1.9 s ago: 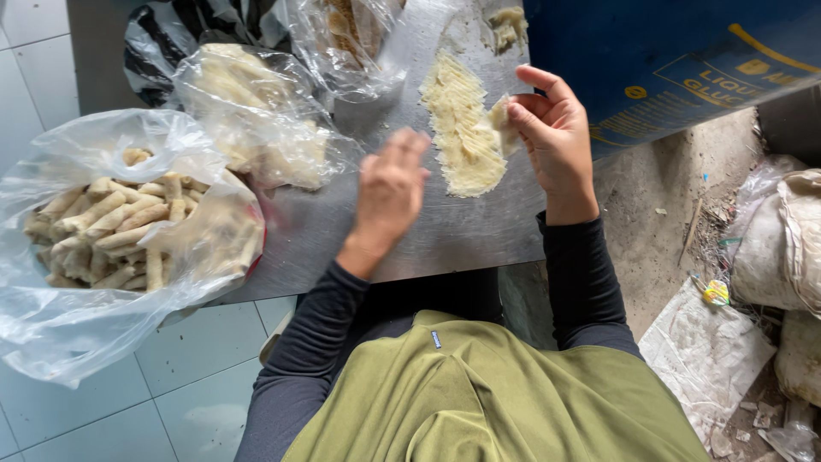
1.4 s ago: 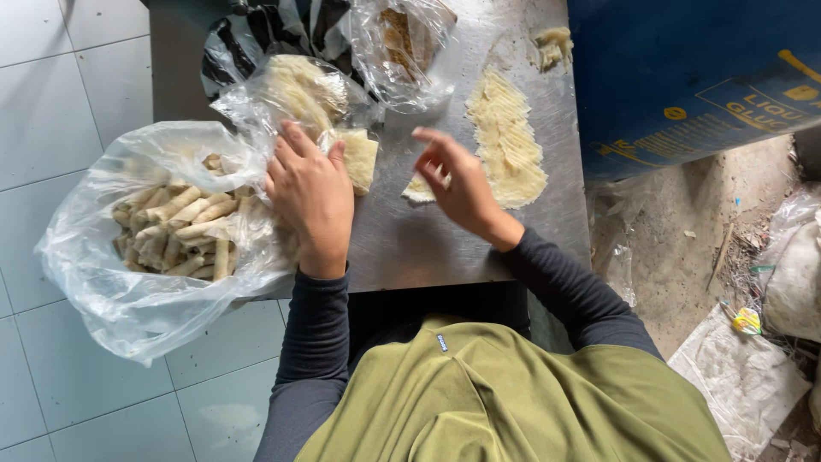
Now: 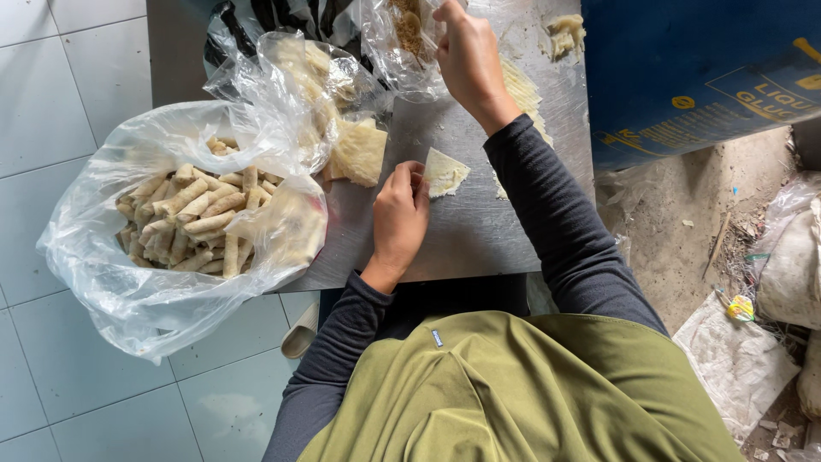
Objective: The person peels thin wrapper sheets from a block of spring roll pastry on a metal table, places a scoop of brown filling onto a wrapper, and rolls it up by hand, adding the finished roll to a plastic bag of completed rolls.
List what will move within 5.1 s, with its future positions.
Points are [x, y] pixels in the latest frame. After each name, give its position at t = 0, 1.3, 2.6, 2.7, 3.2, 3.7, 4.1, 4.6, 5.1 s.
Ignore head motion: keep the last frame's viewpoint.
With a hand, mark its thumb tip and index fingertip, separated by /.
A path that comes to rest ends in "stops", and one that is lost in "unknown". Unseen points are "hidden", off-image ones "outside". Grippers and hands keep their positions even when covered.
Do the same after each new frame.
left hand: [425, 182]/[419, 168] [411, 184]/[401, 168] [405, 183]/[397, 166] [404, 182]/[397, 165] [414, 186]/[409, 174] [425, 193]/[425, 181] [426, 193]/[428, 181] [425, 204]/[426, 184] [424, 189]/[419, 185]
right hand: [446, 39]/[438, 12] [480, 181]/[471, 151] [497, 192]/[471, 179] [505, 190]/[483, 175] [425, 43]/[437, 42] [471, 188]/[460, 164] [462, 193]/[453, 176] [436, 184]/[442, 158] [434, 192]/[429, 181]

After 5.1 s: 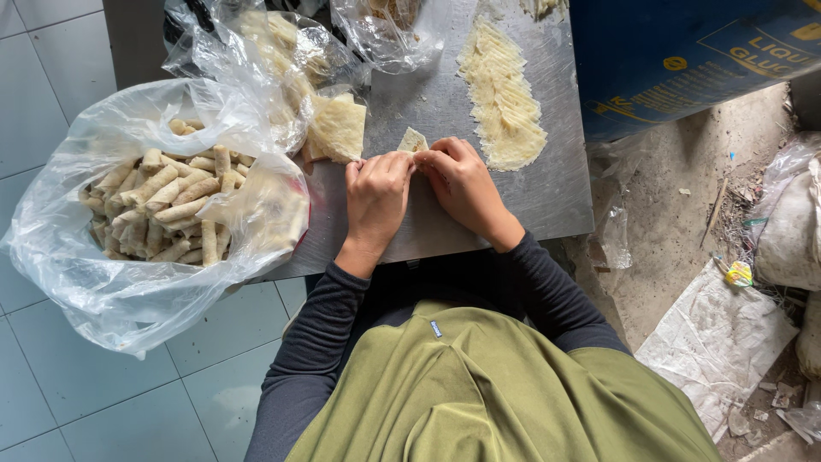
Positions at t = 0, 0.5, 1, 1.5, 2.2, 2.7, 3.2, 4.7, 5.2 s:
left hand: [413, 167]/[408, 163] [403, 150]/[400, 143] [412, 148]/[406, 148] [413, 150]/[406, 147] [409, 135]/[400, 135] [404, 125]/[387, 123] [419, 149]/[404, 142] [481, 146]/[482, 146] [490, 149]/[485, 142]
right hand: [424, 170]/[417, 158] [419, 154]/[421, 138] [422, 147]/[426, 143] [422, 149]/[428, 140] [416, 139]/[420, 131] [410, 126]/[417, 102] [664, 120]/[618, 114] [500, 164]/[513, 142] [497, 159]/[505, 144]

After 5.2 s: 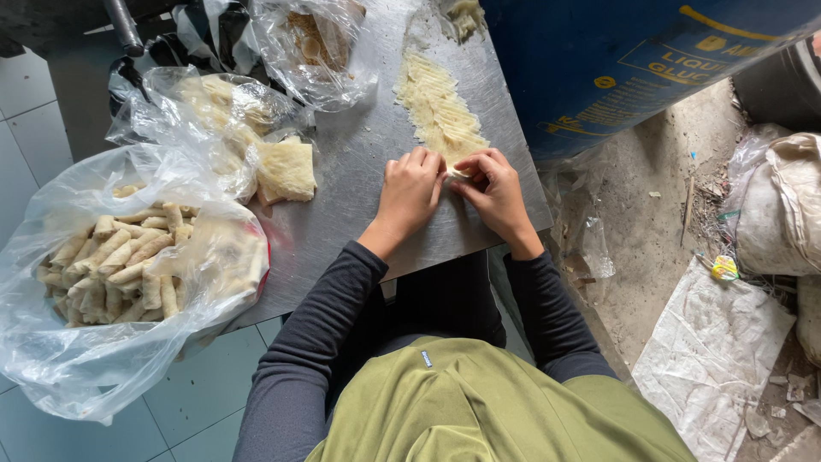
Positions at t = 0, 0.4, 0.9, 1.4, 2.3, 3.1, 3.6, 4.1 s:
thin pastry wrapper: [455, 169] [456, 159] [483, 126] [391, 137] [334, 157] [334, 157] [334, 157] [320, 169]
small clear plastic spoon: hidden hidden hidden hidden hidden hidden [389, 134] [393, 183]
left hand: [445, 176]/[440, 170] [450, 171]/[450, 154] [446, 178]/[458, 168] [361, 142]/[366, 143] [381, 170]/[374, 158] [371, 169]/[365, 156] [358, 190]/[350, 178] [352, 194]/[345, 182]
right hand: [453, 184]/[459, 170] [466, 160]/[465, 157] [500, 106]/[495, 104] [397, 141]/[401, 134] [343, 20]/[340, 17] [367, 56]/[358, 50] [430, 140]/[420, 134] [438, 177]/[416, 174]

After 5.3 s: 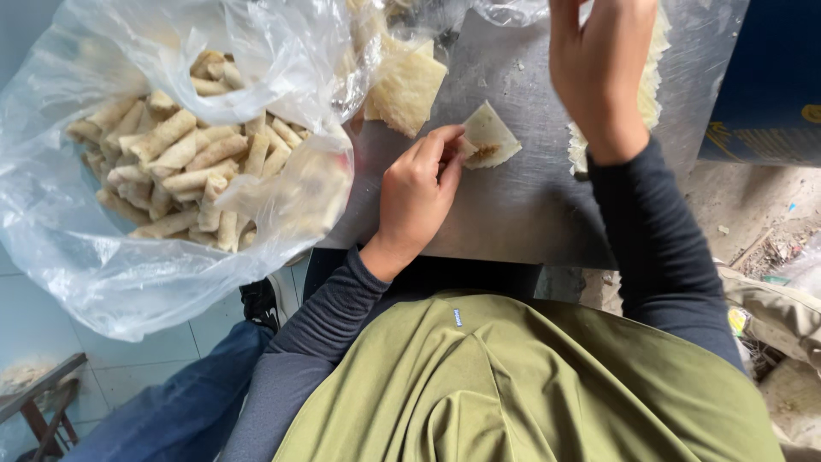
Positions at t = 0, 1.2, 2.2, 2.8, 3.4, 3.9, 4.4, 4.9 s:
thin pastry wrapper: [488, 139] [506, 150] [502, 166] [507, 177] [526, 170] [516, 161] [517, 126] [533, 119]
left hand: [461, 152]/[459, 129] [461, 166]/[471, 145] [463, 149]/[468, 139] [455, 135]/[459, 130] [467, 123]/[462, 119] [467, 108]/[466, 107] [468, 65]/[464, 56] [492, 82]/[478, 81]
right hand: outside [504, 150]/[513, 144] [484, 163]/[478, 143] [482, 148]/[487, 141] [483, 131]/[493, 125] [482, 113]/[495, 106] [490, 68]/[508, 54] [611, 140]/[623, 123]

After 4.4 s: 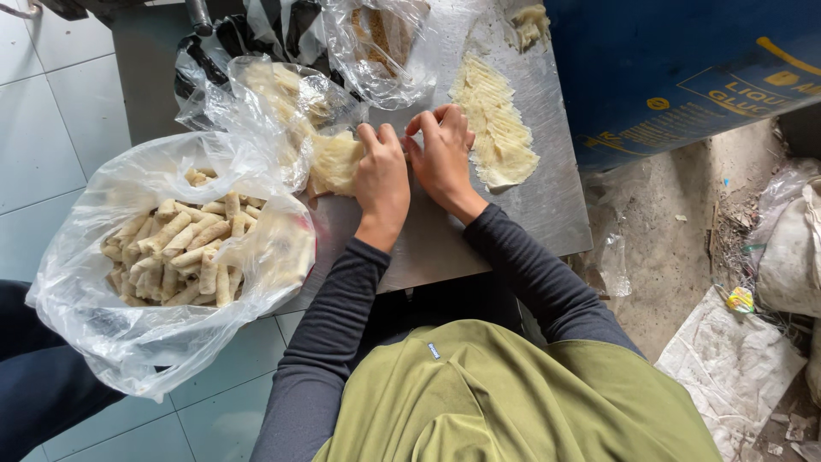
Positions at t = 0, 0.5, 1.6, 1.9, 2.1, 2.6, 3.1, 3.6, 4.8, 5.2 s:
thin pastry wrapper: hidden [499, 174] [503, 168] [511, 154] [518, 143] [449, 132] [435, 156] stops
small clear plastic spoon: [385, 45] [385, 45] [385, 45] [385, 45] [385, 45] [385, 45] [385, 45] [383, 56] [400, 55] [412, 58]
left hand: [389, 144]/[383, 139] [409, 150]/[399, 152] [293, 225]/[284, 197] [498, 193]/[508, 169] [497, 192]/[505, 171] [412, 153]/[417, 148] [419, 170]/[413, 155] stops
right hand: [405, 141]/[413, 128] [504, 157]/[505, 143] [505, 180]/[507, 175] [522, 146]/[524, 144] [533, 124]/[534, 122] [458, 144]/[455, 140] [430, 87]/[434, 73] [395, 76]/[407, 64] [425, 68]/[419, 58] [447, 77]/[440, 66]

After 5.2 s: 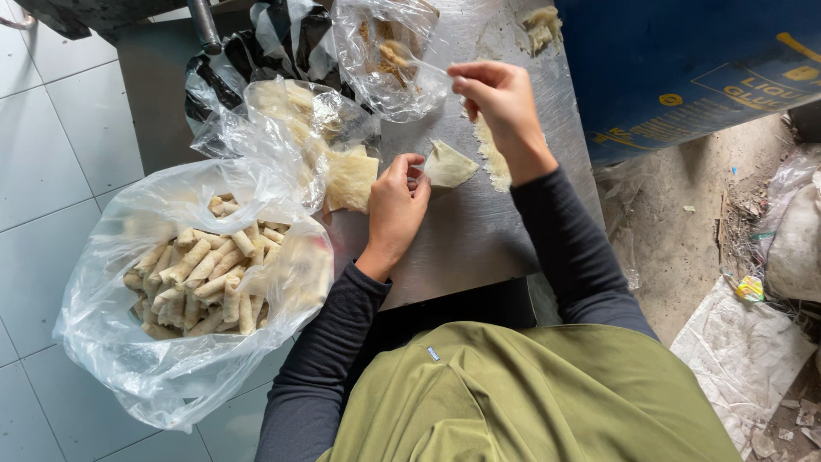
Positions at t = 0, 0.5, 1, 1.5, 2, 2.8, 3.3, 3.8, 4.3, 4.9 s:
thin pastry wrapper: [448, 164] [448, 166] [447, 166] [450, 166] [450, 165] [442, 159] [434, 156] [438, 152] [439, 150] [442, 161]
small clear plastic spoon: [422, 65] [469, 165] [471, 173] [429, 67] [395, 62] stops
left hand: [426, 177]/[421, 159] [425, 174]/[419, 159] [427, 173]/[419, 158] [432, 174]/[430, 161] [441, 178]/[437, 174] [436, 175]/[438, 171] [425, 158]/[430, 153] [434, 155]/[425, 156] [435, 153]/[428, 153] [436, 161]/[430, 159]
right hand: [458, 84]/[451, 72] [503, 173]/[497, 164] [525, 178]/[507, 174] [458, 81]/[465, 77] [473, 174]/[481, 161] [451, 185]/[445, 172] [447, 159]/[450, 149] [444, 157]/[452, 150] [448, 150]/[455, 143] [450, 158]/[453, 155]

